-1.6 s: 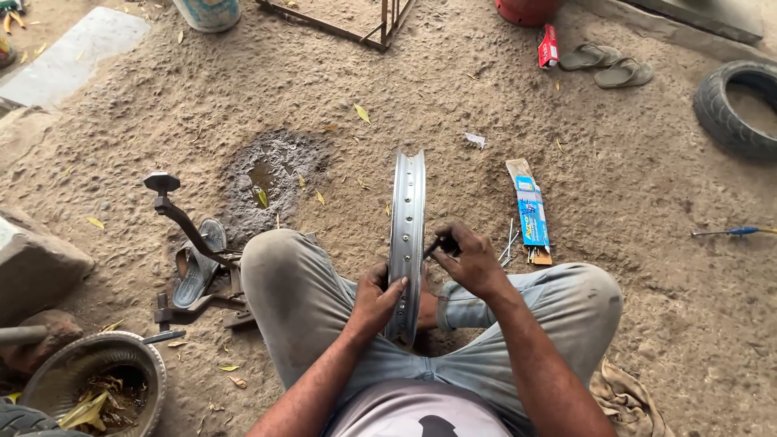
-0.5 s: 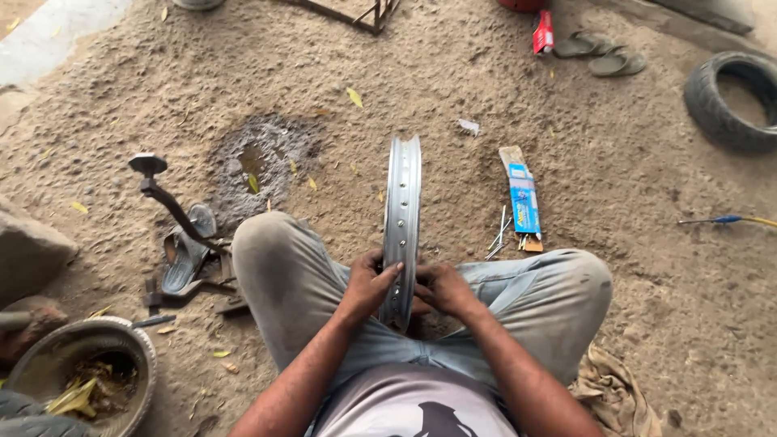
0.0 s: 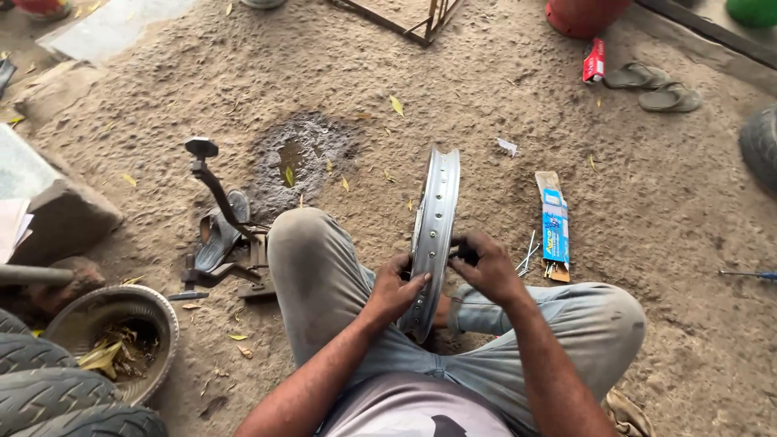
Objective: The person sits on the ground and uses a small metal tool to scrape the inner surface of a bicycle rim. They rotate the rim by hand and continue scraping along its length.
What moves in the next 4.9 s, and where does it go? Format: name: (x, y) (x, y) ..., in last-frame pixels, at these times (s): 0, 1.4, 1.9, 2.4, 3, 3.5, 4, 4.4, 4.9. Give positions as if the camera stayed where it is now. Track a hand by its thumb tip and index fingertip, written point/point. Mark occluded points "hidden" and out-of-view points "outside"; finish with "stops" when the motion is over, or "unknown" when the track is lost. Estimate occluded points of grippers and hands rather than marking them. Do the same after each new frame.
silver metal wheel rim: (433, 240) (430, 243) (431, 240) (432, 243) (429, 242) (430, 241) (428, 242) (423, 246) (416, 238)
small metal scraping tool: (456, 252) (453, 280) (449, 277) (450, 283) (440, 298) (449, 284) (440, 296) (449, 281) (440, 280)
left hand: (427, 274)/(429, 264) (421, 294)/(420, 274) (423, 295)/(422, 274) (423, 294)/(428, 279) (421, 294)/(428, 281) (422, 296)/(428, 282) (421, 290)/(422, 275) (422, 279)/(429, 276) (420, 269)/(420, 262)
right hand: (451, 262)/(453, 246) (449, 287)/(451, 282) (445, 284)/(449, 276) (447, 291)/(449, 282) (431, 307)/(425, 294) (450, 293)/(457, 283) (437, 303)/(434, 286) (446, 293)/(452, 291) (443, 285)/(445, 289)

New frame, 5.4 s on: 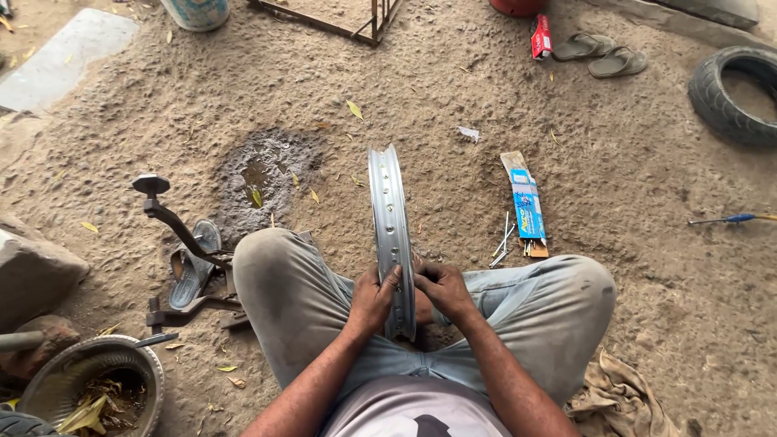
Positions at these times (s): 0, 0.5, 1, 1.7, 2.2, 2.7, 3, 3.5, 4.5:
small metal scraping tool: (421, 273) (416, 228) (426, 269) (415, 319) (421, 272) (428, 266) stops
left hand: (398, 269)/(393, 269) (399, 266)/(399, 259) (403, 263)/(396, 260) (402, 265)/(402, 260) (403, 265)/(390, 242) (404, 255)/(403, 246) (405, 257)/(403, 247) (407, 260)/(407, 245) (402, 281)/(400, 267)
right hand: (410, 274)/(411, 281) (406, 214)/(408, 226) (426, 250)/(425, 266) (409, 313)/(409, 297) (419, 269)/(411, 272) (427, 269)/(431, 272) (439, 264)/(441, 268) (435, 250)/(444, 263) (428, 273)/(425, 265)

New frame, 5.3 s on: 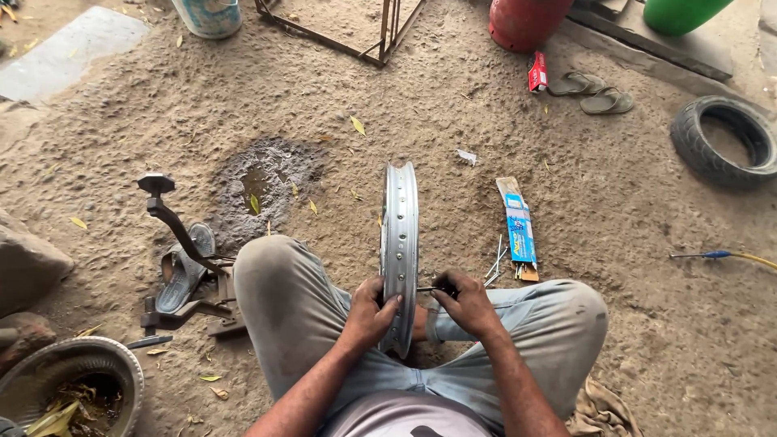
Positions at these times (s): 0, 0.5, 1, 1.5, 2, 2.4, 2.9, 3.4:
small metal scraping tool: (431, 289) (426, 265) (425, 298) (427, 273) (415, 307) (422, 293) (422, 290) (412, 315)
left hand: (396, 297)/(395, 293) (394, 298)/(395, 289) (393, 300)/(396, 298) (394, 296)/(394, 286) (395, 300)/(397, 292) (389, 312)/(385, 292) stops
right hand: (433, 293)/(436, 287) (429, 272)/(427, 253) (424, 303)/(436, 297) (425, 282)/(428, 271) (411, 313)/(411, 302) (421, 299)/(420, 291) (422, 298)/(425, 288) (404, 327)/(399, 314)

